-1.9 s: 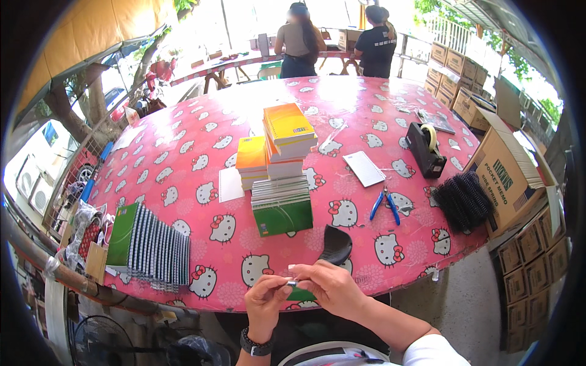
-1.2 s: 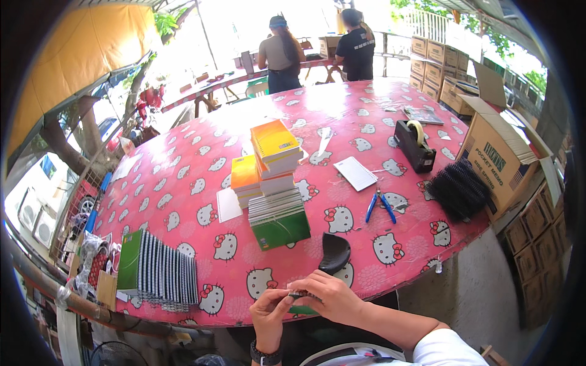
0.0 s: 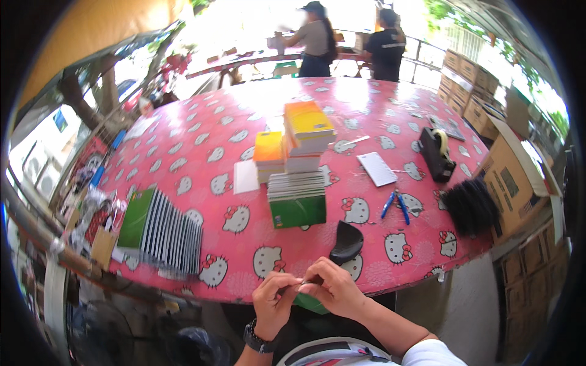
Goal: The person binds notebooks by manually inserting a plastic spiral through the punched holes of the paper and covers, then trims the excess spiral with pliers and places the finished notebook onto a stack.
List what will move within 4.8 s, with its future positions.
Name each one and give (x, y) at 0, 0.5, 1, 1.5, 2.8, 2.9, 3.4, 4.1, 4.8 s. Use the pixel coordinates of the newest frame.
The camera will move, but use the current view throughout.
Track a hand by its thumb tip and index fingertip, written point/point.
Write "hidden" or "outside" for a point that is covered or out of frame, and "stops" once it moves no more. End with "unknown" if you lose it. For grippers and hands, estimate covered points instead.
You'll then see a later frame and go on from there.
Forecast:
green spiral notebook: (308, 298) (263, 275) (137, 215) stops
green spiral notebook: (299, 211) (299, 211) (299, 211) (299, 211) (293, 257) (293, 257) (309, 255) stops
black plastic spiral coil: hidden hidden hidden hidden hidden hidden hidden (454, 201) (368, 248)
left hand: (298, 284)/(296, 279) (214, 263)/(212, 256) (122, 231)/(117, 224) (156, 233)/(144, 208) (286, 245)/(278, 237) (280, 248)/(274, 243) (312, 254)/(316, 248) (320, 254)/(322, 249) (323, 259)/(327, 252)
right hand: (303, 286)/(307, 276) (312, 263)/(320, 228) (338, 264)/(344, 231) (358, 241)/(369, 220) (320, 243)/(317, 240) (318, 244)/(313, 240) (402, 206)/(399, 206) (455, 203)/(455, 192) (361, 254)/(359, 246)

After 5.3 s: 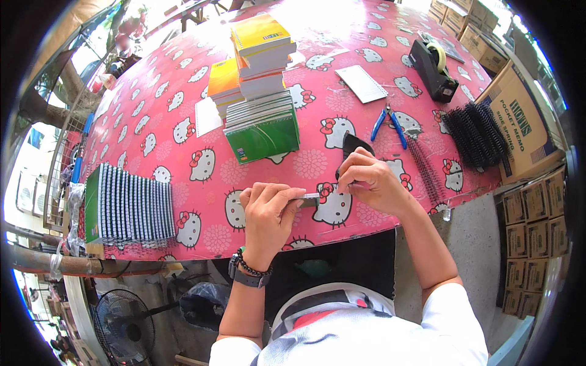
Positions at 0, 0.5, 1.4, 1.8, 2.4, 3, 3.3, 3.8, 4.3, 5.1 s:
green spiral notebook: (286, 200) (278, 206) (283, 213) (287, 213) (298, 207) (299, 208) (302, 204) (295, 212) (292, 213) (283, 233)
curved black rubber pad: (355, 151) (355, 151) (331, 200) (322, 186) (307, 195) (295, 175) (332, 163) stops
black plastic spiral coil: (350, 187) (340, 202) (351, 221) (342, 215) (330, 207) (304, 202) (312, 195) (307, 196) (308, 205) (284, 215)
left hand: (299, 201)/(301, 192) (322, 210)/(316, 194) (303, 217)/(294, 208) (307, 217)/(285, 178) (296, 210)/(270, 197) (296, 210)/(271, 197) (291, 202)/(275, 191) (294, 209)/(281, 199) (288, 215)/(276, 208) (288, 220)/(273, 214)
right hand: (348, 193)/(343, 191) (334, 205)/(324, 177) (363, 208)/(319, 202) (326, 199)/(314, 181) (331, 203)/(302, 196) (298, 195)/(294, 169) (338, 168)/(333, 142) (297, 211)/(292, 176) (286, 223)/(288, 199) (287, 219)/(282, 207)

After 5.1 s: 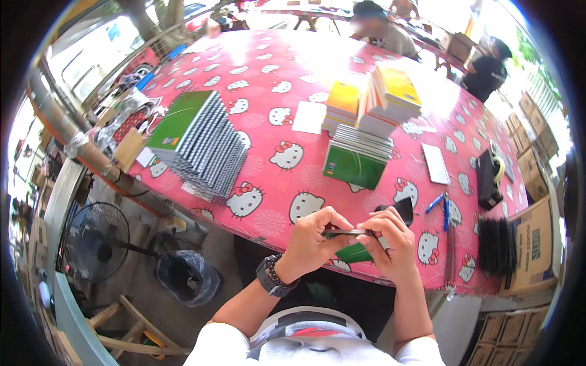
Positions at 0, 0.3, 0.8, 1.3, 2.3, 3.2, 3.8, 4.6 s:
green spiral notebook: (350, 245) (327, 224) (182, 119) (177, 118) stops
green spiral notebook: (353, 167) (353, 167) (353, 167) (353, 167) (350, 170) (344, 225) (344, 224) (345, 232)
black plastic spiral coil: (355, 232) (330, 216) (198, 125) (194, 121) stops
left hand: (353, 238)/(344, 228) (333, 222)/(315, 198) (162, 119)/(157, 121) (139, 130)/(148, 115) (316, 188)/(306, 165) (345, 222)/(353, 218) (348, 226)/(352, 220) (352, 233)/(357, 226)
right hand: (360, 236)/(363, 225) (342, 218)/(344, 207) (217, 87)/(220, 83) (216, 85)/(217, 83) (364, 177)/(371, 167) (455, 223)/(457, 222) (477, 240)/(483, 230) (389, 239)/(391, 230)

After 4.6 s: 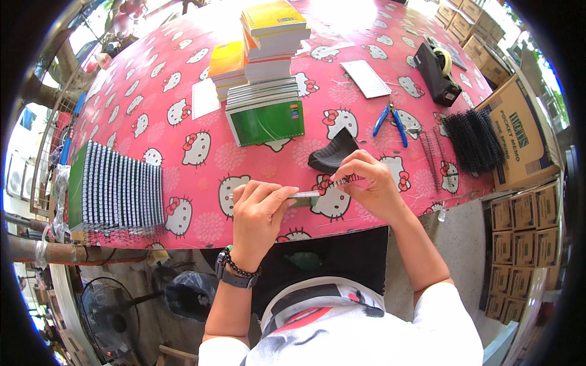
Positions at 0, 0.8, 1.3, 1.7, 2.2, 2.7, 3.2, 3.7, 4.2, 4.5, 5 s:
green spiral notebook: (286, 200) (274, 203) (275, 207) (279, 207) (280, 208) (282, 195) (286, 196) (290, 199) (289, 185) (289, 195) (290, 194)
curved black rubber pad: (333, 152) (333, 152) (330, 154) (328, 201) (315, 205) (303, 192) (300, 184) (296, 174) (314, 151) stops
black plastic spiral coil: (346, 180) (338, 203) (352, 217) (345, 222) (345, 221) (336, 209) (312, 199) (297, 196) (297, 173) stops
left hand: (292, 200)/(293, 190) (319, 211)/(314, 195) (317, 214)/(311, 204) (295, 213)/(287, 203) (293, 213)/(275, 173) (276, 201)/(252, 176) (277, 199)/(263, 185) (274, 200)/(263, 190) (275, 181)/(270, 171) (271, 182)/(267, 170) (273, 187)/(268, 174)
right hand: (340, 187)/(335, 178) (339, 206)/(325, 180) (323, 177)/(333, 140) (346, 208)/(316, 198) (328, 218)/(305, 205) (330, 203)/(293, 194) (301, 188)/(290, 180) (293, 191)/(289, 163) (295, 184)/(286, 166) (287, 181)/(274, 152) (282, 185)/(275, 158)

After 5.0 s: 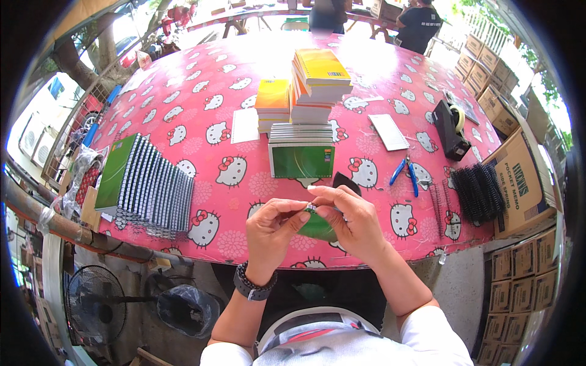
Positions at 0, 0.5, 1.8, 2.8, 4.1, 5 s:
green spiral notebook: (317, 224) (310, 226) (264, 243) (112, 168) stops
green spiral notebook: (302, 162) (302, 162) (302, 162) (302, 162) (297, 168) (315, 166)
bunch of unbound green notebooks: (301, 135) (301, 135) (301, 135) (301, 135) (299, 152) (312, 147)
black plastic spiral coil: (320, 210) (319, 217) (269, 225) (126, 167) stops
left hand: (305, 216)/(302, 205) (298, 221)/(296, 214) (255, 250)/(204, 195) (114, 183)/(95, 170) (284, 177)/(268, 156) (294, 177)/(283, 149)
right hand: (314, 215)/(313, 192) (298, 227)/(311, 209) (251, 238)/(242, 216) (321, 159)/(321, 144) (322, 167)/(323, 157) (327, 161)/(334, 147)

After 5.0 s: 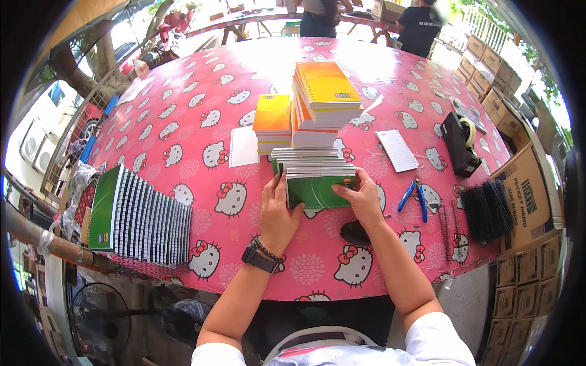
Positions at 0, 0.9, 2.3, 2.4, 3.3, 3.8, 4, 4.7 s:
green spiral notebook: (320, 192) (337, 190) (291, 190) (284, 190) (302, 255) (313, 255) stops
bunch of unbound green notebooks: (318, 171) (331, 169) (302, 180) stops
black plastic spiral coil: (445, 234) (445, 234) (445, 234) (445, 234) (445, 234) (445, 234) (440, 224) (378, 251)
left hand: (299, 203)/(286, 174) (296, 201)/(281, 172) (292, 195)/(264, 170) (282, 191)/(259, 181) (278, 245)/(275, 245) (315, 254)/(322, 249) (320, 255)/(323, 249) (325, 255)/(330, 249)
right hand: (334, 186)/(341, 169) (351, 184)/(357, 165) (330, 189)/(341, 176) (334, 187)/(342, 176) (319, 240)/(323, 232) (418, 205)/(420, 204) (431, 211)/(440, 204) (364, 253)/(361, 240)

